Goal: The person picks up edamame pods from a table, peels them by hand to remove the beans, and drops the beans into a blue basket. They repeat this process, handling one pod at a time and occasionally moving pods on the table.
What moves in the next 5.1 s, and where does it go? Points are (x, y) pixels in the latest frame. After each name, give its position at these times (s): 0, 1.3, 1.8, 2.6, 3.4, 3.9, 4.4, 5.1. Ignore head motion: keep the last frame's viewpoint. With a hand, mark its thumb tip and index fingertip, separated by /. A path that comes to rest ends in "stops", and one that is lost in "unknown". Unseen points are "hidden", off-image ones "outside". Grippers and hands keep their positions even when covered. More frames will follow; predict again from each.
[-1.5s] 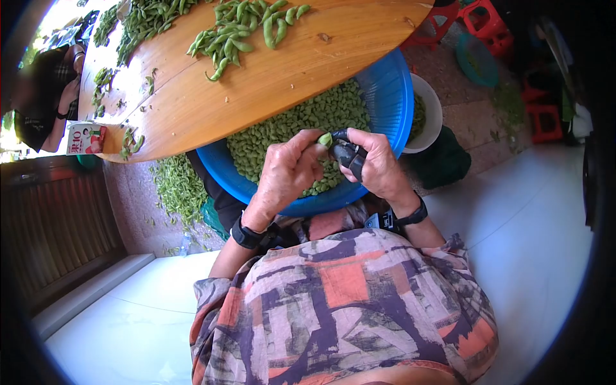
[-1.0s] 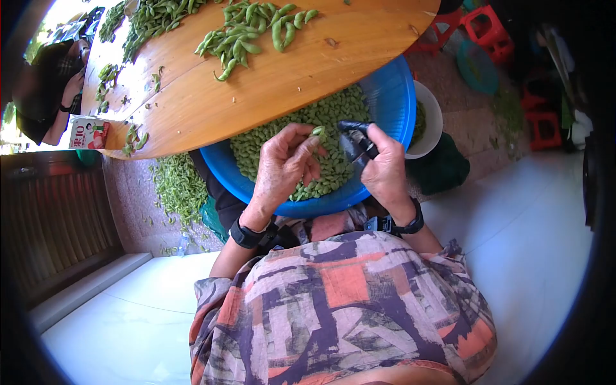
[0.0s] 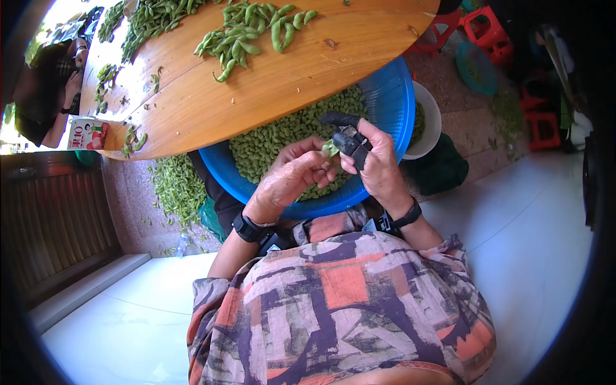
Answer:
green edamame pod: (330, 148) (332, 146) (435, 99) hidden hidden hidden hidden hidden
green edamame pod: (289, 35) (289, 35) (289, 35) (311, 76) (340, 129) (328, 143) (320, 145) hidden
green edamame pod: (276, 36) (276, 36) (276, 36) (276, 36) (276, 36) (276, 36) (276, 36) (302, 60)
left hand: (322, 152)/(331, 153) (314, 151)/(333, 139) (320, 125)/(323, 119) (306, 82)/(305, 77) (324, 128)/(327, 143) (331, 152)/(321, 158) (321, 146)/(327, 158) (299, 75)/(309, 60)
right hand: (353, 137)/(330, 118) (361, 140)/(342, 115) (456, 112)/(453, 99) (384, 126)/(372, 118) (362, 137)/(344, 144) (347, 152)/(340, 158) (348, 162)/(338, 151) (450, 135)/(449, 108)

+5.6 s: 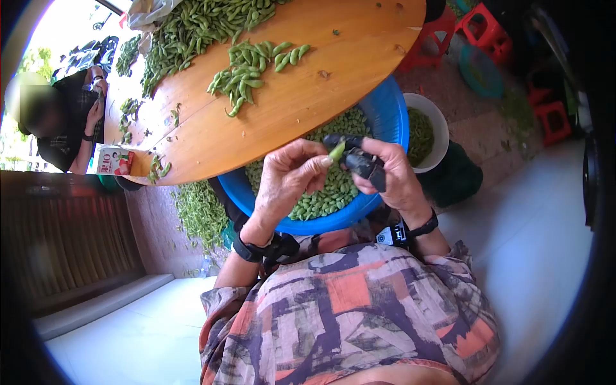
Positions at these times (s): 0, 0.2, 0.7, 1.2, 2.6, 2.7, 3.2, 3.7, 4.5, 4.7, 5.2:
green edamame pod: (336, 152) (329, 159) (330, 170) (324, 164) hidden hidden hidden hidden hidden hidden hidden
green edamame pod: (236, 108) (236, 108) (236, 108) (236, 108) (236, 108) (236, 108) (283, 127) (329, 158) (332, 169) (328, 165) (323, 166)
left hand: (327, 158)/(328, 159) (323, 166)/(321, 167) (316, 169)/(323, 172) (324, 172)/(326, 178) (257, 140)/(260, 129) (231, 118)/(230, 107) (273, 142)/(274, 133) (324, 172)/(320, 163) (323, 174)/(321, 166) (323, 166)/(319, 155) (322, 171)/(325, 163)
right hand: (357, 161)/(344, 161) (347, 171)/(337, 174) (351, 166)/(337, 171) (339, 170)/(334, 176) (450, 135)/(445, 110) (445, 137)/(443, 110) (372, 147)/(358, 138) (351, 160)/(344, 171) (352, 164)/(340, 172) (340, 169)/(334, 171) (347, 181)/(337, 172)

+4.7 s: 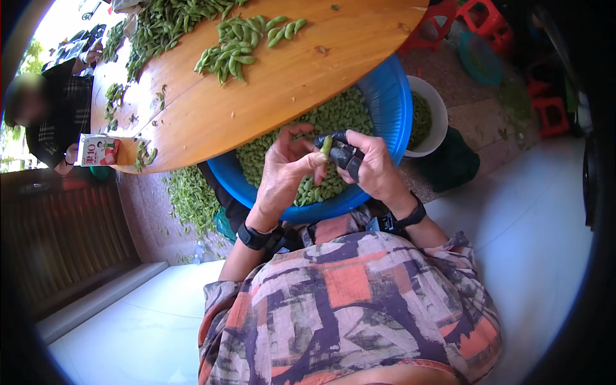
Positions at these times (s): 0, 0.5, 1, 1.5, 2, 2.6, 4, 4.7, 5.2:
green edamame pod: (325, 147) (319, 149) (309, 148) (308, 137) (322, 135) hidden hidden hidden hidden
green edamame pod: (276, 38) (276, 38) (276, 38) (276, 38) (276, 38) hidden (327, 144) (320, 146) (316, 143)
left hand: (321, 148)/(316, 137) (319, 154)/(321, 145) (304, 145)/(319, 135) (304, 146)/(311, 143) (318, 157)/(329, 154) (277, 42)/(277, 34) (332, 158)/(322, 140) (317, 140)/(325, 158) (312, 175)/(313, 152)
right hand: (339, 153)/(332, 154) (346, 165)/(335, 155) (327, 161)/(321, 148) (332, 153)/(322, 136) (338, 144)/(329, 136) (446, 127)/(447, 107) (350, 144)/(336, 151) (342, 159)/(333, 143) (337, 162)/(329, 143)

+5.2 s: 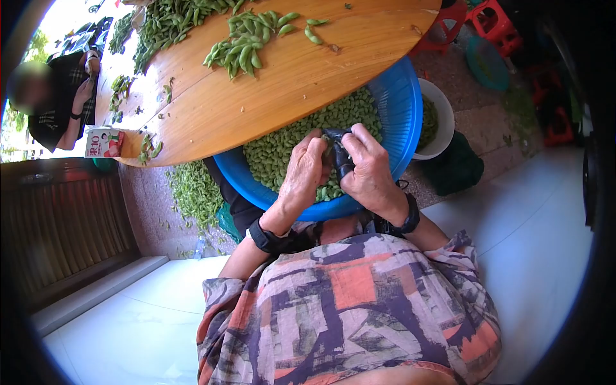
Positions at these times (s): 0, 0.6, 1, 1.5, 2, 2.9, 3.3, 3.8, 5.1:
green edamame pod: (325, 141) (326, 140) (339, 138) hidden hidden hidden hidden hidden hidden
green edamame pod: (316, 22) (316, 22) (316, 22) hidden hidden (336, 140) (335, 154) (331, 145) hidden
green edamame pod: (313, 36) (313, 36) (313, 36) (297, 60) (285, 80) (281, 85) (281, 85) (281, 85) (331, 111)
left hand: (320, 174)/(322, 151) (326, 145)/(334, 144) (328, 155)/(340, 149) (307, 26)/(326, 4) (272, 75)/(278, 66) (333, 145)/(324, 140) (324, 161)/(327, 144) (325, 152)/(327, 140) (323, 122)/(319, 117)
right hand: (346, 162)/(339, 142) (345, 154)/(343, 139) (359, 148)/(360, 135) (462, 137)/(463, 111) (444, 126)/(443, 109) (358, 148)/(351, 157) (360, 152)/(346, 157) (354, 166)/(345, 160) (376, 127)/(358, 116)

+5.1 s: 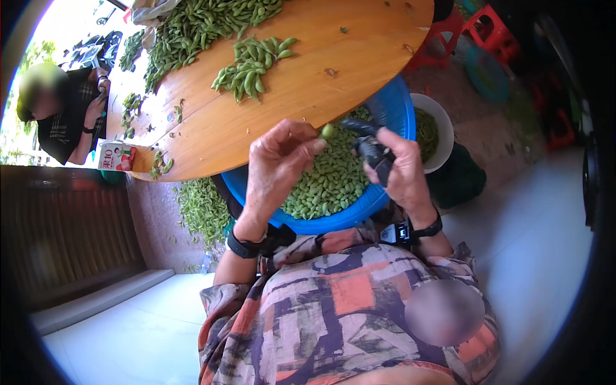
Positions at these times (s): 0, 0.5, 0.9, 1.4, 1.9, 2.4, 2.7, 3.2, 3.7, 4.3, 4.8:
green edamame pod: (327, 132) (338, 149) (336, 171) (333, 170) (325, 162) (323, 157) (424, 112) hidden hidden hidden hidden
green edamame pod: hidden hidden hidden hidden hidden hidden hidden hidden (339, 148) (339, 166) (330, 160)
left hand: (320, 143)/(316, 138) (336, 159)/(329, 159) (330, 173)/(325, 152) (337, 177)/(337, 163) (328, 164)/(343, 160) (326, 166)/(339, 153) (332, 183)/(340, 175) (260, 89)/(253, 84) (329, 153)/(326, 138) (327, 166)/(330, 148) (327, 174)/(326, 143)
right hand: (368, 145)/(353, 136) (356, 157)/(351, 169) (355, 176)/(350, 184) (357, 185)/(354, 178) (345, 187)/(340, 170) (341, 175)/(333, 157) (435, 144)/(435, 130) (440, 148)/(436, 123) (357, 154)/(350, 163) (357, 166)/(347, 172) (347, 175)/(342, 168)

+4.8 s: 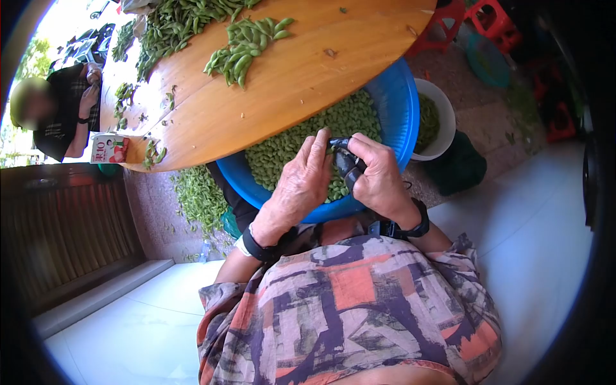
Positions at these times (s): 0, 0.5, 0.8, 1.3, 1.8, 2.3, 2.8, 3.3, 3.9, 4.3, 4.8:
green edamame pod: (329, 145) (401, 104) hidden hidden hidden hidden hidden hidden hidden hidden hidden
handful of edamame pods: (251, 37) (251, 37) (258, 33) (260, 85) (243, 92) stops
green edamame pod: hidden hidden hidden hidden (341, 140) (335, 136) (335, 158) (333, 154) (319, 144) (323, 148) (322, 149)
left hand: (326, 160)/(325, 127) (328, 160)/(344, 144) (276, 20)/(268, 0) (274, 93)/(277, 80) (336, 150)/(340, 135) (328, 147)/(326, 145) (326, 165)/(322, 137) (339, 162)/(334, 147) (325, 153)/(338, 135) (323, 153)/(336, 136) (319, 153)/(331, 138)
right hand: (347, 161)/(342, 153) (414, 132)/(414, 119) (456, 136)/(457, 123) (449, 136)/(446, 112) (356, 137)/(349, 121) (354, 148)/(338, 147) (354, 158)/(343, 164) (355, 169)/(354, 164) (340, 163)/(335, 152) (344, 161)/(338, 151) (343, 159)/(332, 146)

